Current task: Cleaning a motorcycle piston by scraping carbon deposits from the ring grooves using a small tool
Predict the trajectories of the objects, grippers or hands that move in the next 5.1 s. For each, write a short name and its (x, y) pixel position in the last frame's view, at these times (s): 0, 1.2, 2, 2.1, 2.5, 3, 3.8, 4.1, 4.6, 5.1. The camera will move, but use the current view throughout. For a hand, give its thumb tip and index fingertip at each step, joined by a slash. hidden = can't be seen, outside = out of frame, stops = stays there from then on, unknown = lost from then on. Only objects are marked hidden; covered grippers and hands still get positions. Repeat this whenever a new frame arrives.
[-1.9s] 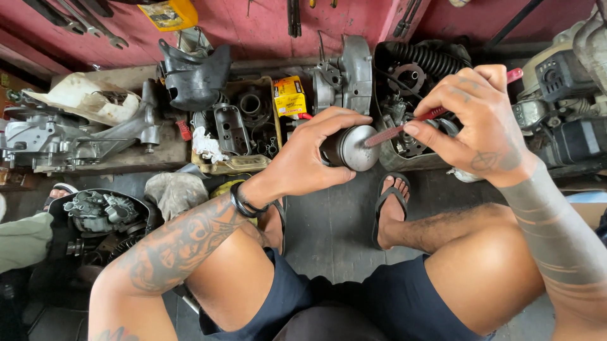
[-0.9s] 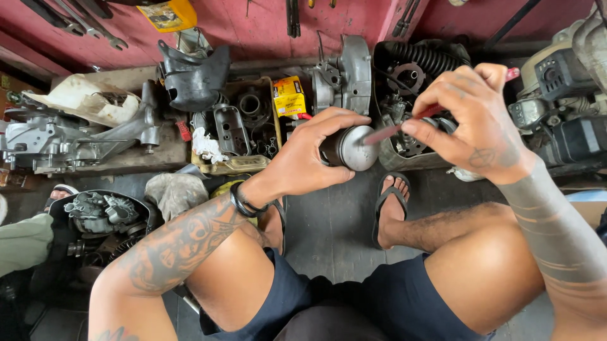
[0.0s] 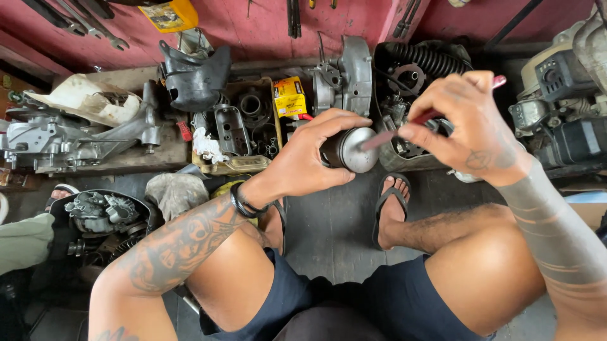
silver metal piston: (351, 150) (351, 148) (352, 144) (352, 142) (343, 142) (331, 149) (324, 156) (307, 181) (275, 181) (318, 160)
small red-handled brush: (432, 115) (434, 113) (428, 119) (437, 106) (420, 121) (415, 91) (513, 114) (576, 123) (513, 135) (401, 184)
left hand: (346, 176)/(368, 126) (347, 176)/(367, 124) (352, 173)/(364, 111) (351, 171)/(362, 110) (345, 171)/(355, 113) (332, 178)/(338, 122) (329, 165)/(312, 116) (293, 181)/(295, 148) (249, 172)/(270, 156) (309, 145)/(312, 142)
right hand: (402, 135)/(413, 123) (407, 132)/(417, 121) (404, 140)/(412, 130) (413, 122)/(426, 112) (401, 145)/(411, 129) (405, 97)/(408, 89) (534, 84)/(520, 100) outside (516, 159)/(506, 147) (416, 193)/(408, 185)

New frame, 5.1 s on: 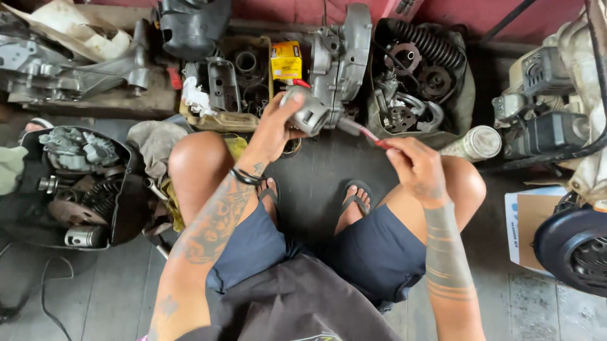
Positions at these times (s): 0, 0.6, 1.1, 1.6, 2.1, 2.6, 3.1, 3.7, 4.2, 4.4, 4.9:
silver metal piston: (306, 112) (338, 110) (335, 103) (330, 109) (319, 111) (322, 118) (318, 115) (325, 116) (314, 109) (316, 116) (323, 113)
small red-handled brush: (377, 141) (359, 121) (357, 114) (358, 117) (362, 109) (352, 119) (357, 115) (354, 120) (347, 125) (341, 128) (346, 125)
left hand: (300, 93)/(302, 95) (342, 94)/(331, 96) (337, 87)/(328, 86) (331, 91)/(323, 92) (318, 98)/(309, 105) (322, 99)/(320, 111) (315, 95)/(317, 107) (324, 99)/(322, 107) (307, 96)/(317, 92) (315, 106)/(322, 100) (317, 98)/(326, 94)
right hand: (389, 151)/(383, 143) (361, 128)/(358, 122) (359, 121)/(356, 115) (357, 123)/(356, 114) (367, 114)/(365, 106) (359, 122)/(355, 116) (362, 117)/(361, 112) (358, 124)/(359, 119) (356, 132)/(353, 128) (346, 133)/(344, 130) (351, 131)/(350, 134)

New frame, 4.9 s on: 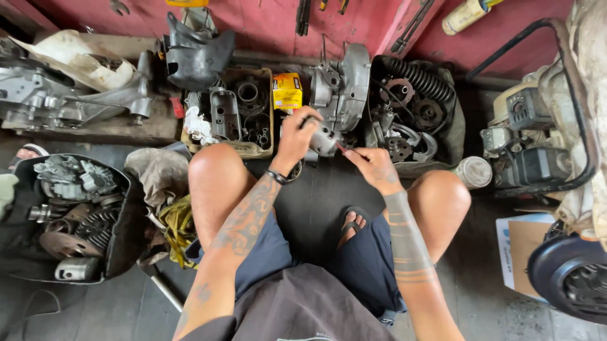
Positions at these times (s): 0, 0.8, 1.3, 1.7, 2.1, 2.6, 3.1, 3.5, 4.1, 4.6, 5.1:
silver metal piston: (322, 138) (319, 138) (300, 125) (325, 138) (324, 138) (325, 139) (322, 138) (322, 141) stops
small red-handled brush: (343, 150) (345, 158) (362, 162) (353, 155) (352, 162) (356, 166) (357, 168) (362, 159) stops
left hand: (316, 124)/(324, 120) (319, 119)/(310, 111) (289, 103)/(290, 106) (325, 124)/(315, 120) (324, 119)/(323, 125) (323, 120)/(321, 127) (318, 118)/(317, 123) (319, 119)/(319, 125) (326, 122)/(322, 128) (324, 122)/(321, 129) (320, 123)/(317, 130)
right hand: (348, 155)/(347, 158) (351, 165)/(348, 159) (369, 172)/(363, 163) (360, 166)/(353, 153) (360, 173)/(352, 162) (364, 174)/(358, 164) (363, 174)/(358, 163) (369, 168)/(365, 157) (362, 167)/(358, 157) (369, 165)/(364, 156) (367, 166)/(363, 157)

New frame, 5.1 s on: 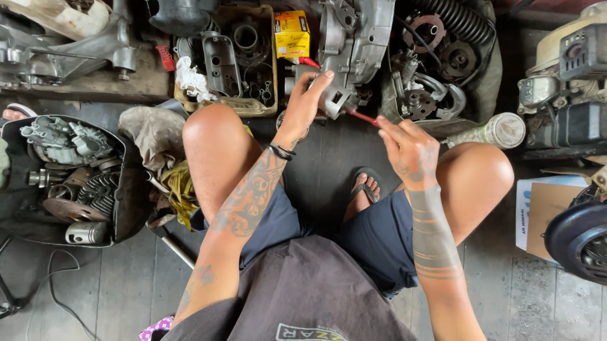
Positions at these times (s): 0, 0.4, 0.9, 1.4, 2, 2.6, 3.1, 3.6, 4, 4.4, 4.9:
small red-handled brush: (375, 121) (368, 129) (367, 134) (380, 118) (375, 123) (368, 129) (371, 123) (370, 129) (368, 132) (374, 123) (368, 134)
right hand: (382, 130)/(378, 118) (375, 134)/(370, 122) (376, 138)/(369, 133) (387, 124)/(387, 113) (381, 129)/(381, 119) (376, 134)/(376, 123) (377, 130)/(379, 120) (376, 135)/(377, 126) (376, 137)/(377, 128) (380, 130)/(380, 119) (378, 141)/(374, 135)

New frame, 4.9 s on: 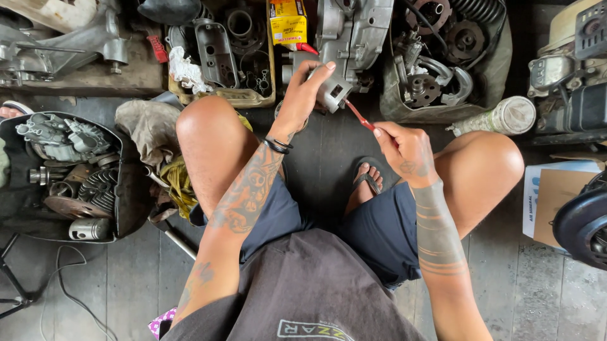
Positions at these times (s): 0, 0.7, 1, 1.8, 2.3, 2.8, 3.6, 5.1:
silver metal piston: (332, 91) (338, 98) (329, 97) (294, 74) (329, 101) (303, 83) (310, 91) (297, 74)
small red-handled brush: (369, 126) (366, 123) (362, 125) (364, 123) (360, 125) (367, 126) (348, 130) (353, 128)
left hand: (327, 67)/(329, 72) (329, 93)/(350, 63) (319, 85)/(339, 65) (270, 56)/(291, 46) (325, 83)/(336, 76) (289, 64)/(304, 52) (299, 79)/(314, 65) (279, 55)/(289, 51)
right hand: (379, 133)/(375, 127) (373, 130)/(367, 128) (369, 136)/(365, 122) (377, 138)/(372, 122) (368, 137)/(363, 125) (378, 138)/(376, 123) (362, 145)/(356, 130) (369, 144)/(363, 128)

